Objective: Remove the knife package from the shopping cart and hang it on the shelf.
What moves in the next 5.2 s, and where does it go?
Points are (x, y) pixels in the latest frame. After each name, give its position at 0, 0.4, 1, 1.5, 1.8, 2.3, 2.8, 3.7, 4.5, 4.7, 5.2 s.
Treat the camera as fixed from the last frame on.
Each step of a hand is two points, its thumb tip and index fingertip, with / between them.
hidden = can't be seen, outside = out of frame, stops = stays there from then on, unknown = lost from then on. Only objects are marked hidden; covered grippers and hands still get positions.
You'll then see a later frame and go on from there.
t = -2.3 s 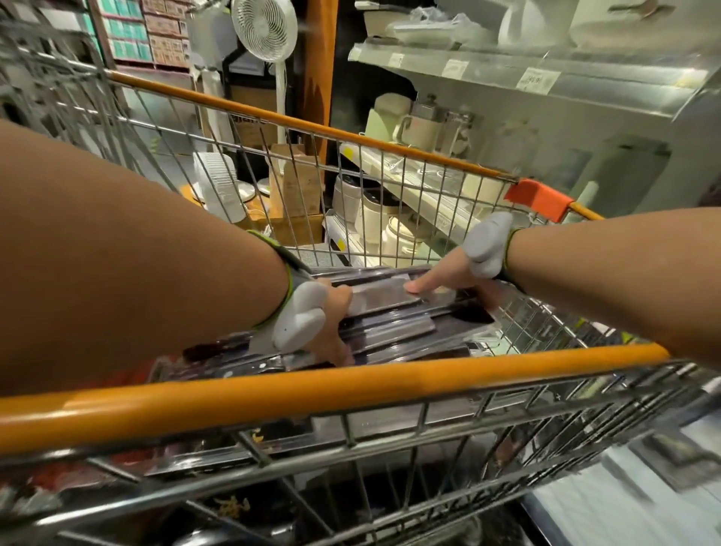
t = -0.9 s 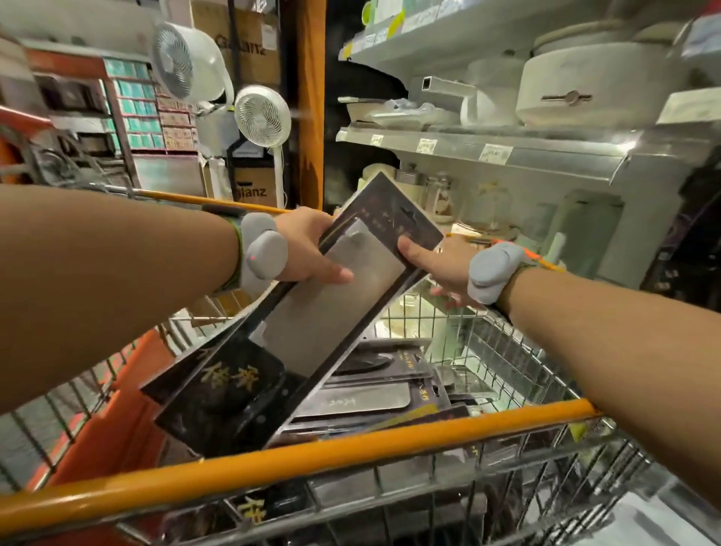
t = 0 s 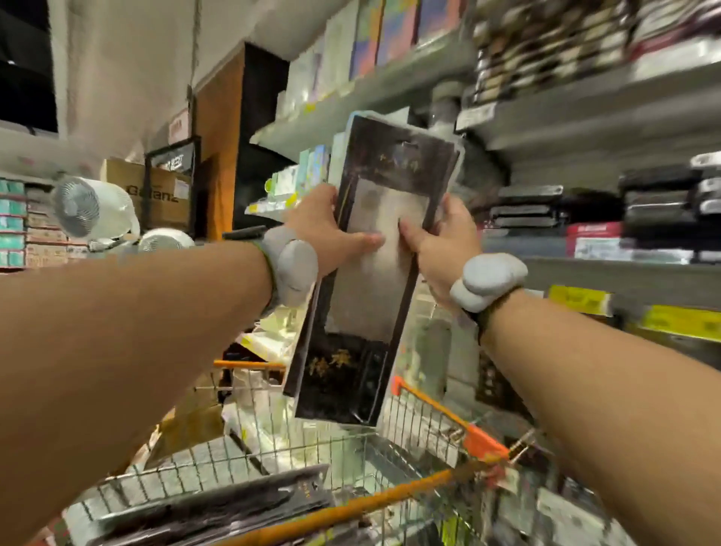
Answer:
black cleaver package with gold lettering: (370, 270) outside outside outside outside outside outside outside outside outside outside
black cleaver package with gold lettering: (306, 332) (571, 393) outside outside outside outside outside outside outside outside outside
left hand: (385, 237)/(356, 210) (719, 251)/(633, 227) outside outside outside outside outside outside outside outside outside
right hand: (393, 215)/(412, 205) outside outside outside outside outside outside outside outside outside outside

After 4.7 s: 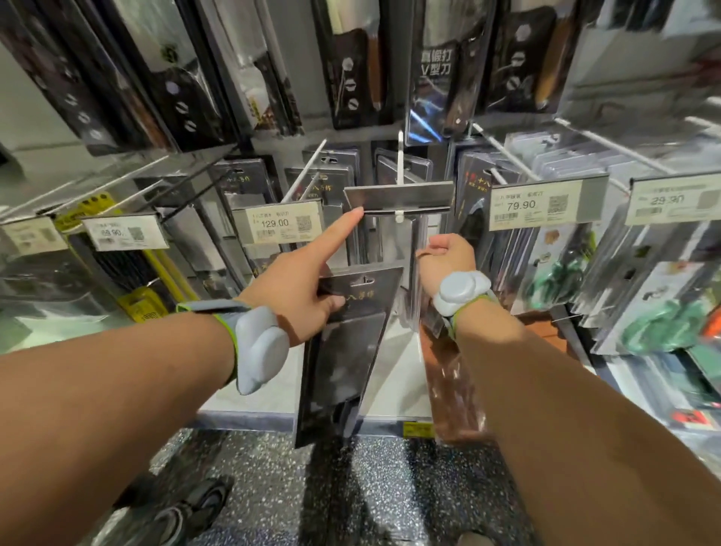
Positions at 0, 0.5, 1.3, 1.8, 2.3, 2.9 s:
black cleaver package with gold lettering: (344, 351) (379, 367) (403, 341) (399, 325) (391, 320) (393, 297)
49.90 price tag holder: (400, 197) (396, 198) (395, 199) (398, 230) stops
left hand: (342, 293)/(362, 198) (356, 272)/(356, 199) (352, 292)/(362, 201) (366, 329)/(372, 280) (379, 331)/(386, 313) (389, 357)/(388, 321)
right hand: (426, 255)/(423, 247) (395, 319)/(397, 318) (419, 266)/(446, 283) (430, 248)/(429, 254) (401, 305)/(407, 313) (411, 316)/(423, 314)

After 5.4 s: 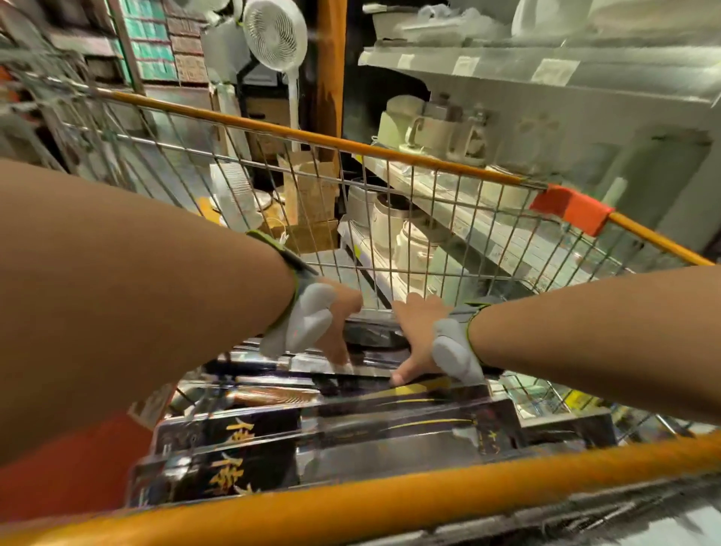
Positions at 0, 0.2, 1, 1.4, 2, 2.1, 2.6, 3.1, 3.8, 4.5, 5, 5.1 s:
black cleaver package with gold lettering: (355, 343) (353, 344) (354, 310) (325, 291) (368, 232) (397, 230) (435, 154) hidden hidden hidden outside outside
right hand: (394, 375)/(397, 315) (390, 381)/(392, 322) (389, 288)/(385, 289) (404, 243)/(422, 203) (376, 187)/(375, 210) (389, 174)/(390, 200) (443, 105)/(452, 107) unknown

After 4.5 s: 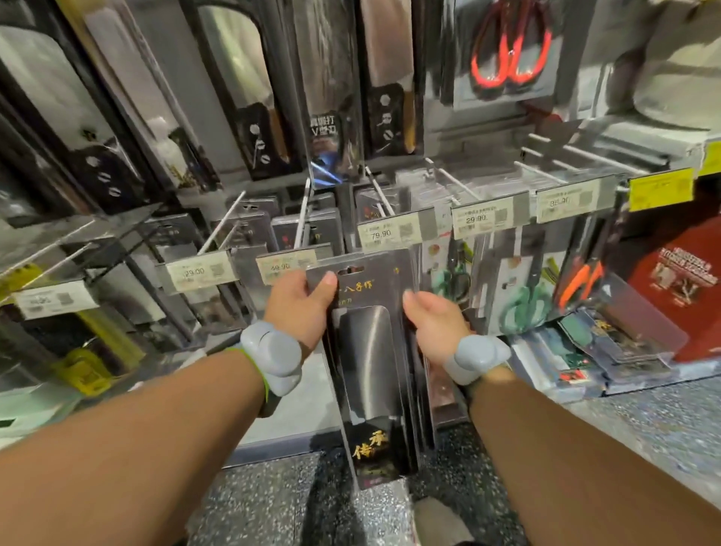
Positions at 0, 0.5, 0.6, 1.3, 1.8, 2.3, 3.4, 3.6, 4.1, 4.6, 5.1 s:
black cleaver package with gold lettering: (370, 366) (356, 374) (350, 380) (338, 387) (345, 382) (352, 353) (322, 393) (314, 394) (317, 363) (327, 357) (321, 353)
black pointed knife package: (417, 355) (441, 351) (442, 351) (418, 330) (407, 319) (400, 305) (370, 276) stops
49.90 price tag holder: (293, 263) (293, 263) (293, 263) (293, 263) (293, 263) (293, 263) (293, 263) (293, 263) (294, 239) (298, 247) (303, 262)
79.90 price tag holder: (397, 231) (397, 231) (397, 231) (394, 205) (395, 206) (395, 205) (400, 232) stops
left hand: (335, 270)/(319, 297) (357, 288)/(371, 252) (354, 292)/(370, 245) (350, 286)/(368, 208) (352, 289)/(369, 213) (356, 285)/(372, 216) (271, 324)/(269, 281) (265, 330)/(272, 281) (278, 319)/(276, 241) (291, 333)/(281, 257) (309, 342)/(310, 305)
right hand: (406, 289)/(414, 325) (449, 301)/(458, 312) (449, 294)/(456, 309) (421, 274)/(413, 280) (419, 273)/(416, 269) (401, 252)/(405, 257) (309, 331)/(327, 342) (308, 336)/(334, 345) (310, 310)/(315, 316) (319, 286)/(344, 312) (320, 283)/(322, 293)

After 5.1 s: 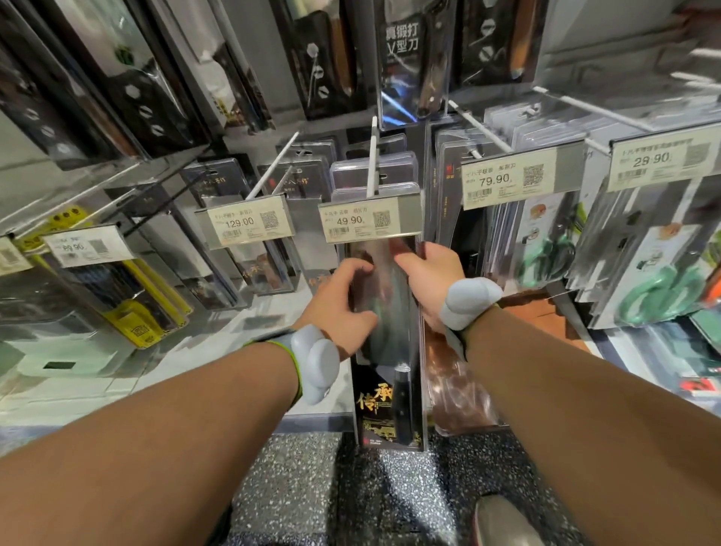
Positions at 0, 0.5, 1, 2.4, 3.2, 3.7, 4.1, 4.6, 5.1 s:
black cleaver package with gold lettering: (386, 332) (391, 316) (400, 296) hidden hidden hidden hidden hidden hidden
left hand: (373, 318)/(376, 272) (378, 325)/(379, 271) (388, 310)/(368, 242) unknown
right hand: (388, 245)/(390, 258) (399, 331)/(414, 338) (405, 309)/(418, 313) unknown

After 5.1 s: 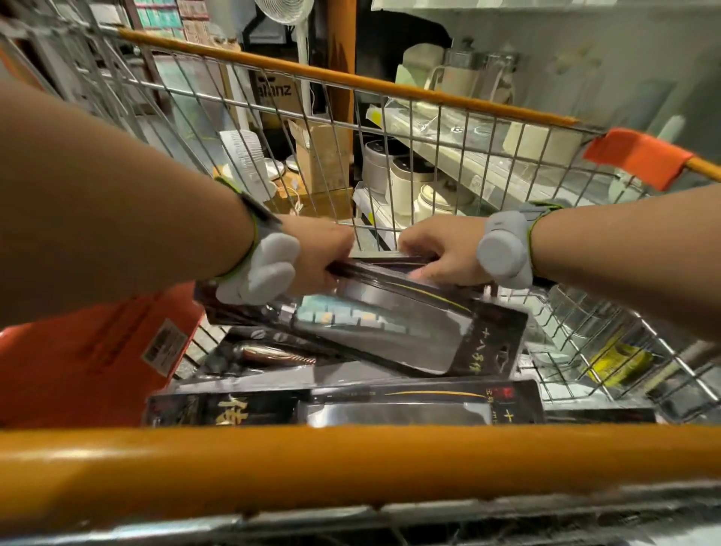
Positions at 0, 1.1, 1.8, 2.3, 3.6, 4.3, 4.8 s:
black cleaver package with gold lettering: (377, 268) (413, 67) hidden hidden hidden outside outside
black cleaver package with gold lettering: (360, 321) (394, 47) hidden hidden outside outside outside
left hand: (343, 279)/(342, 265) (422, 120)/(418, 85) unknown
right hand: (404, 273)/(413, 266) outside unknown

